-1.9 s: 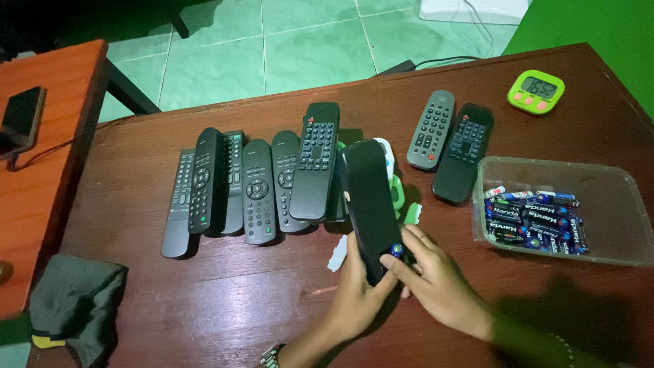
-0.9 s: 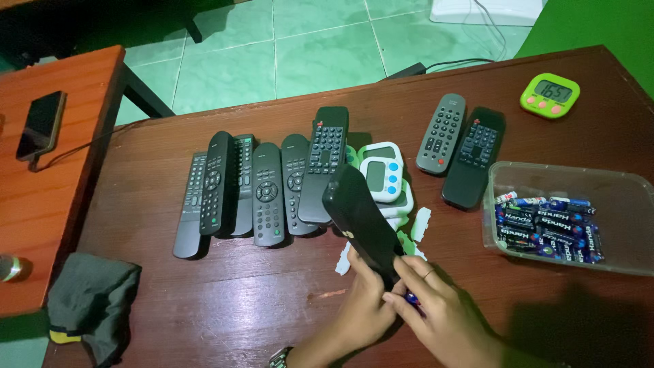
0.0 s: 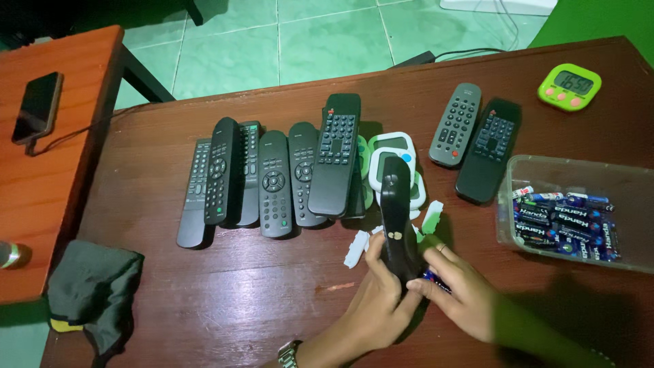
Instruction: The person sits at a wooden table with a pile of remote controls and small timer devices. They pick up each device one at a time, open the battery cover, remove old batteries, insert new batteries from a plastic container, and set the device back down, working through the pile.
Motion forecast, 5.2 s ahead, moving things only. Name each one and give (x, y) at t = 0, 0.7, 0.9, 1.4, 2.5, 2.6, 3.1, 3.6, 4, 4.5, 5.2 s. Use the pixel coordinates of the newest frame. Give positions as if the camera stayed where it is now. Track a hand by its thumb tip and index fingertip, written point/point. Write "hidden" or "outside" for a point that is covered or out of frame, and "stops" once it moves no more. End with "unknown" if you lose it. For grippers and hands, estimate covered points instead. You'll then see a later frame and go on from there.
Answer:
black remote with blue-grey buttons and a side sticker: (399, 220) (408, 219) (408, 219) (427, 217) (406, 211) (407, 209) (453, 186) (454, 137) (431, 140) stops
dark remote with rounded ends: (306, 175) (306, 175) (306, 175) (306, 175) (306, 175) (306, 175) (306, 175) (307, 166) (302, 154) (200, 107) (397, 222)
blue and black AA battery: hidden hidden hidden hidden hidden hidden hidden hidden hidden (240, 151) (413, 269)
left hand: (418, 284)/(384, 232) (419, 296)/(385, 230) (415, 293)/(384, 227) (416, 290)/(388, 231) (418, 279)/(379, 226) (420, 280)/(379, 226) (421, 292)/(404, 242) (334, 225)/(309, 171) (287, 191)/(274, 164) (244, 176)/(208, 147) (410, 279)/(398, 232)
right hand: (414, 286)/(416, 264) (408, 295)/(398, 268) (408, 293)/(398, 271) (409, 289)/(400, 276) (509, 200)/(532, 178) (501, 208)/(524, 177) (429, 274)/(433, 230) (428, 184)/(441, 146) (429, 200)/(429, 159) (399, 244)/(408, 200) (418, 251)/(397, 234)

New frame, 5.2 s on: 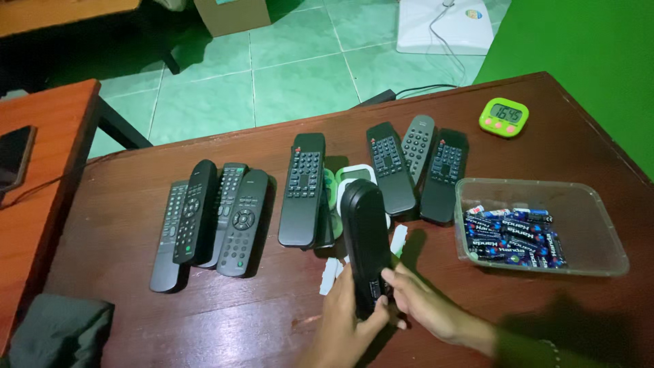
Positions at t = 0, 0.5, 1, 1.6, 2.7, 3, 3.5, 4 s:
dark remote with rounded ends: (367, 245) (374, 250) (367, 242) (375, 244) (374, 247) (381, 251) (375, 242) (377, 244)
right hand: (388, 271)/(369, 257) (391, 272)/(374, 277) (394, 265)/(373, 258) (395, 267)/(371, 250) stops

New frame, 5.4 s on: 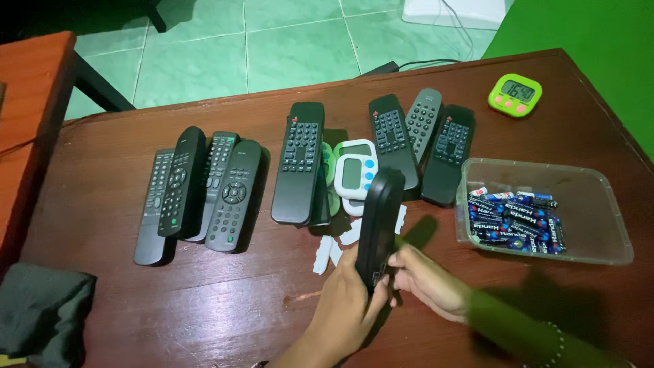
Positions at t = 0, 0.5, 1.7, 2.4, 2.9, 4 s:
dark remote with rounded ends: (378, 231) (366, 219) (366, 220) (353, 222) (347, 226) (374, 231)
left hand: (385, 282)/(364, 245) (378, 269)/(353, 237) (379, 272)/(351, 238) (377, 273)/(341, 242) (385, 284)/(337, 240) (376, 285)/(355, 239)
right hand: (392, 256)/(372, 255) (387, 249)/(362, 237) (380, 256)/(364, 245) (422, 237)/(411, 214) (414, 255)/(412, 239) (376, 289)/(372, 269)

